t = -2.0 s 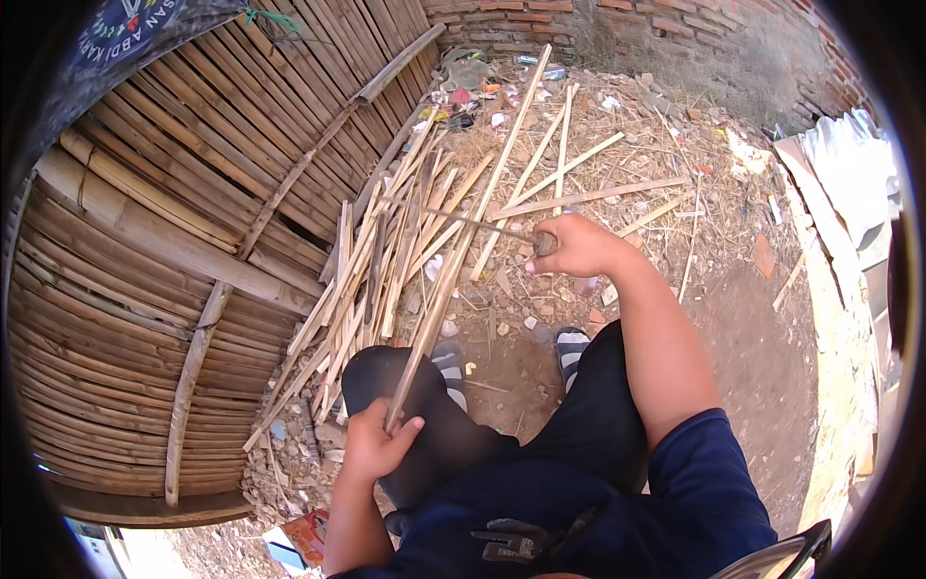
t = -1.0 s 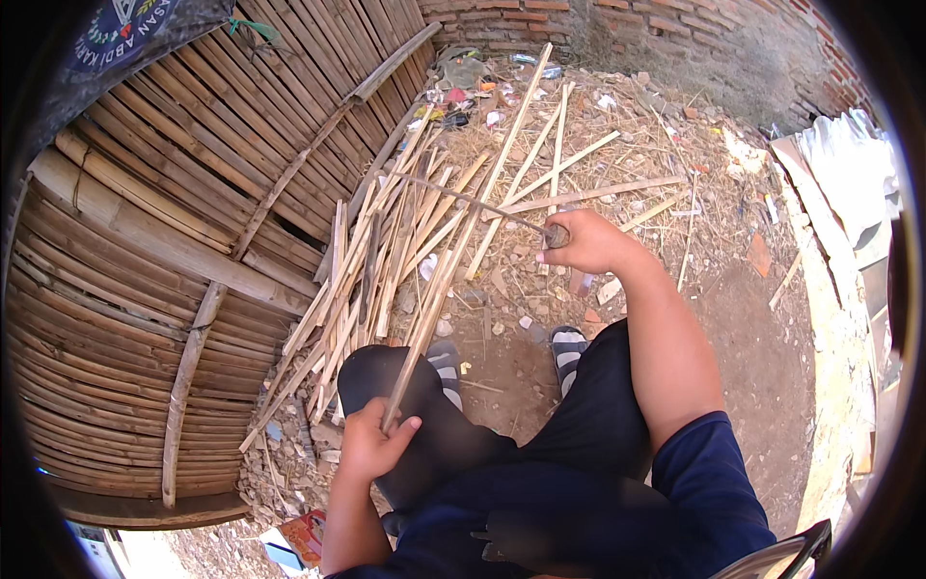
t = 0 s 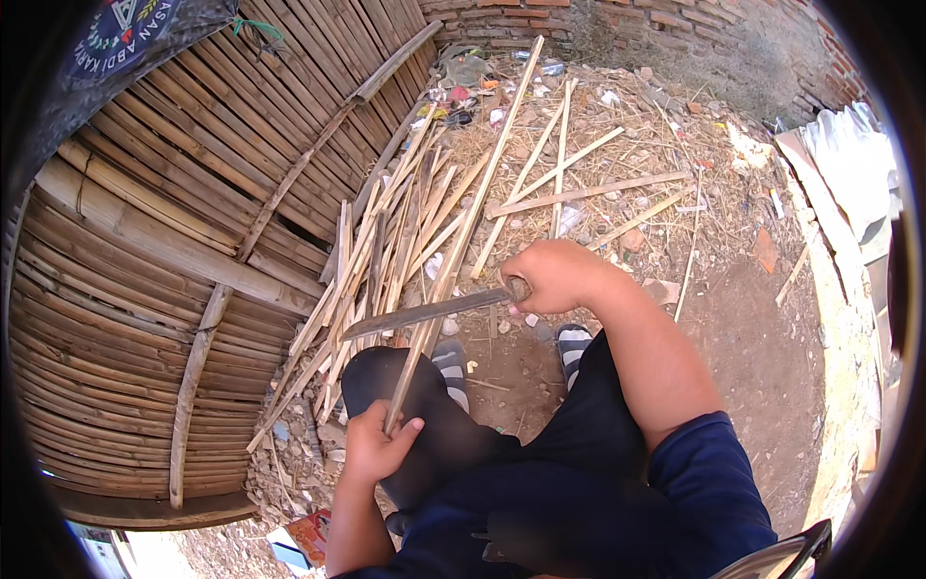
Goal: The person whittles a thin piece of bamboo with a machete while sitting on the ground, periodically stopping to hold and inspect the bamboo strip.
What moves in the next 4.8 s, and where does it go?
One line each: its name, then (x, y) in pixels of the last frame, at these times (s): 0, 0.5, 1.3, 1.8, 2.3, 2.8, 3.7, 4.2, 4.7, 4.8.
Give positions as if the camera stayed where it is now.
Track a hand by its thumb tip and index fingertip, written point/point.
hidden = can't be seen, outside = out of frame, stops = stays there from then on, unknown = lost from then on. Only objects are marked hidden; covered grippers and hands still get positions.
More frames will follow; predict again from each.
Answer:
machete: (438, 308) (458, 270) (435, 319) (533, 186) (488, 192) (433, 312) (463, 232) (440, 295) (502, 188) (467, 239)
long thin bamboo strip: (466, 234) (489, 245) (482, 242) (485, 242) (469, 239) stops
right hand: (519, 306)/(519, 280) (530, 296)/(532, 269) (513, 326)/(510, 297) (554, 239)/(565, 217) (548, 250)/(556, 221) (513, 320)/(514, 289) (531, 277)/(534, 250) (516, 315)/(517, 284) (549, 249)/(560, 226) (534, 285)/(539, 256)

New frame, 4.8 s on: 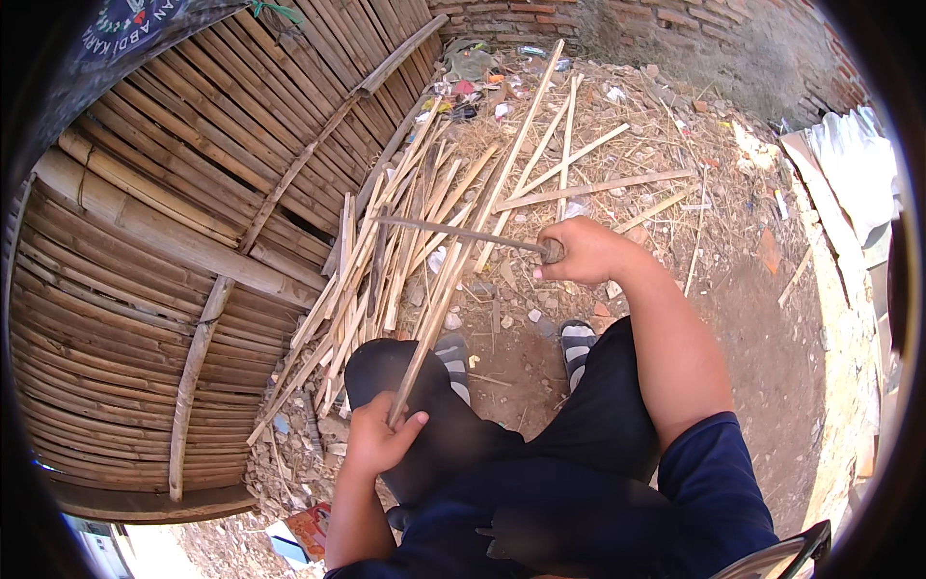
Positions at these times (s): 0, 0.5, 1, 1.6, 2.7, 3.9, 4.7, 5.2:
machete: (470, 233) (545, 163) (454, 268) (444, 289) (562, 154) (460, 225) (530, 175) (429, 300)
long thin bamboo strip: (473, 234) (481, 240) (479, 234) hidden (491, 241) (466, 227) (471, 231) (477, 234)
right hand: (537, 280)/(543, 251) (567, 221)/(583, 202) (529, 293)/(533, 265) (525, 310)/(524, 280) (585, 212)/(599, 199) (539, 258)/(543, 236) (546, 223)/(557, 205) (507, 313)/(508, 287)

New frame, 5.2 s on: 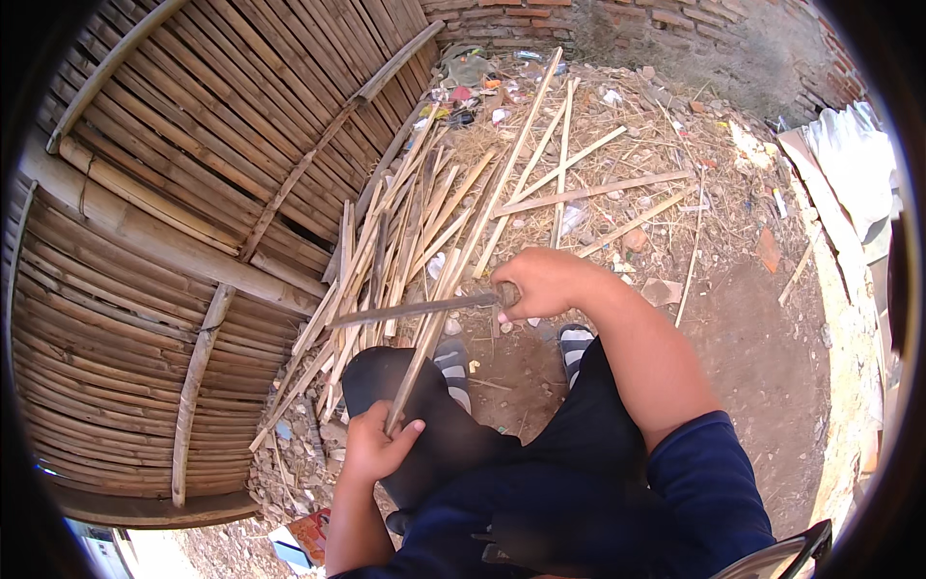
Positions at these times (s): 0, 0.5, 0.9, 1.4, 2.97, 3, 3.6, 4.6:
machete: (427, 307) (439, 278) (534, 161) (425, 331) (486, 179) (520, 179) (495, 188) (449, 277)
long thin bamboo strip: (473, 240) (464, 238) (468, 239) (447, 236) (461, 234) (467, 236) (468, 240) (479, 242)
right hand: (504, 318)/(505, 292) (516, 300)/(516, 274) (550, 222)/(562, 204) (504, 337)/(497, 304) (535, 248)/(540, 226) (540, 234)/(547, 214) (533, 253)/(543, 230) (523, 308)/(527, 278)

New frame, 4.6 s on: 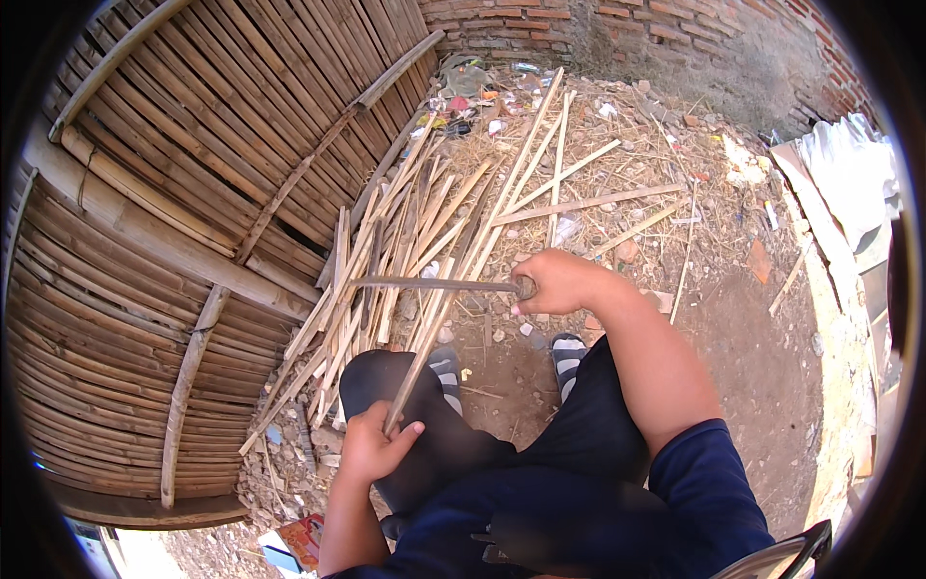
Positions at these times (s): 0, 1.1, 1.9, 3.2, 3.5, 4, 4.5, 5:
machete: (444, 284) (468, 229) (523, 180) (440, 300) (529, 192) (482, 197) (427, 325) (485, 210)
right hand: (516, 316)/(521, 287) (536, 269)/(545, 244) (548, 238)/(560, 218) (517, 317)/(517, 287) (553, 246)/(564, 226) (539, 256)/(550, 238) (505, 338)/(501, 308) (542, 268)/(546, 239)

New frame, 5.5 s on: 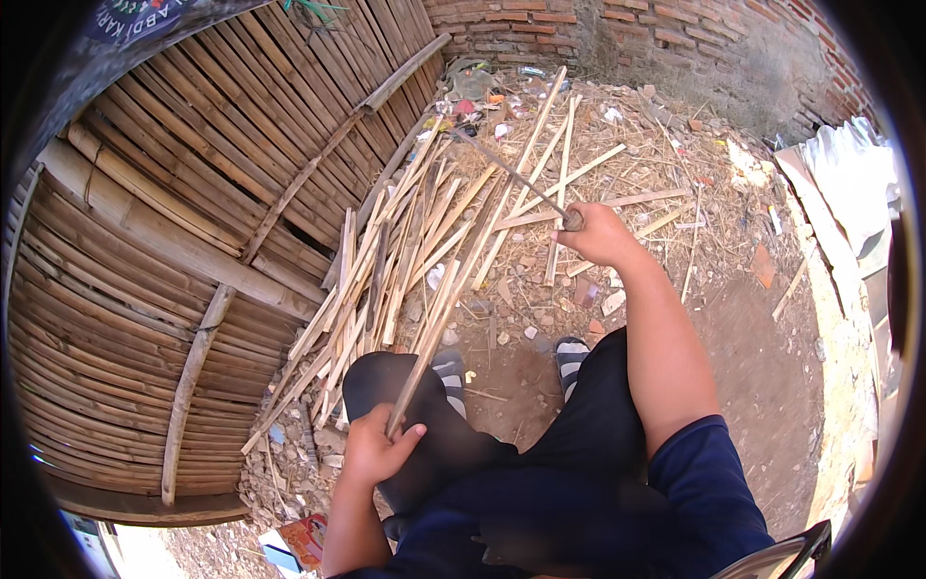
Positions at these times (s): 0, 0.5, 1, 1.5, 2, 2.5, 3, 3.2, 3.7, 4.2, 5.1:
machete: (524, 182) (433, 344) (474, 240) (539, 181) (430, 330) (454, 274) (540, 179) (465, 264) (549, 175) (441, 315) (555, 178)
right hand: (552, 240)/(563, 221) (509, 346)/(510, 313) (539, 288)/(543, 261) (560, 237)/(571, 219) (506, 341)/(501, 308) (524, 310)/(526, 281) (561, 241)/(575, 223) (535, 301)/(537, 273) (563, 236)/(575, 219) (519, 324)/(513, 289) (568, 236)/(581, 218)

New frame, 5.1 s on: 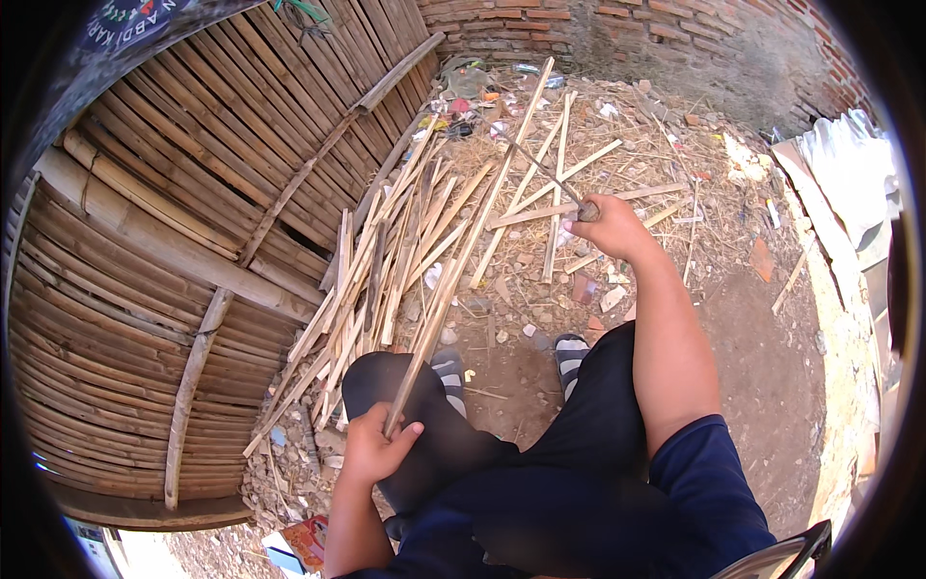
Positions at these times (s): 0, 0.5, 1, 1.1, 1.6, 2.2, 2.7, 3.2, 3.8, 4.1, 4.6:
machete: (550, 175) (444, 293) (452, 280) (442, 309) (477, 228) (545, 172) (446, 277) (438, 297) (492, 185) (422, 338) (474, 216)
long thin bamboo strip: (469, 248) (456, 243) (459, 247) (460, 249) (465, 243) (475, 245) (461, 240) (459, 244) (465, 239) (448, 243) (459, 241)
right hand: (564, 233)/(577, 215) (520, 314)/(515, 280) (522, 311)/(523, 280) (516, 324)/(515, 294) (538, 280)/(545, 252) (561, 227)/(575, 212) (520, 293)/(524, 269) (518, 312)/(514, 288) (540, 245)/(548, 225) (501, 331)/(496, 308) (531, 270)/(536, 246)

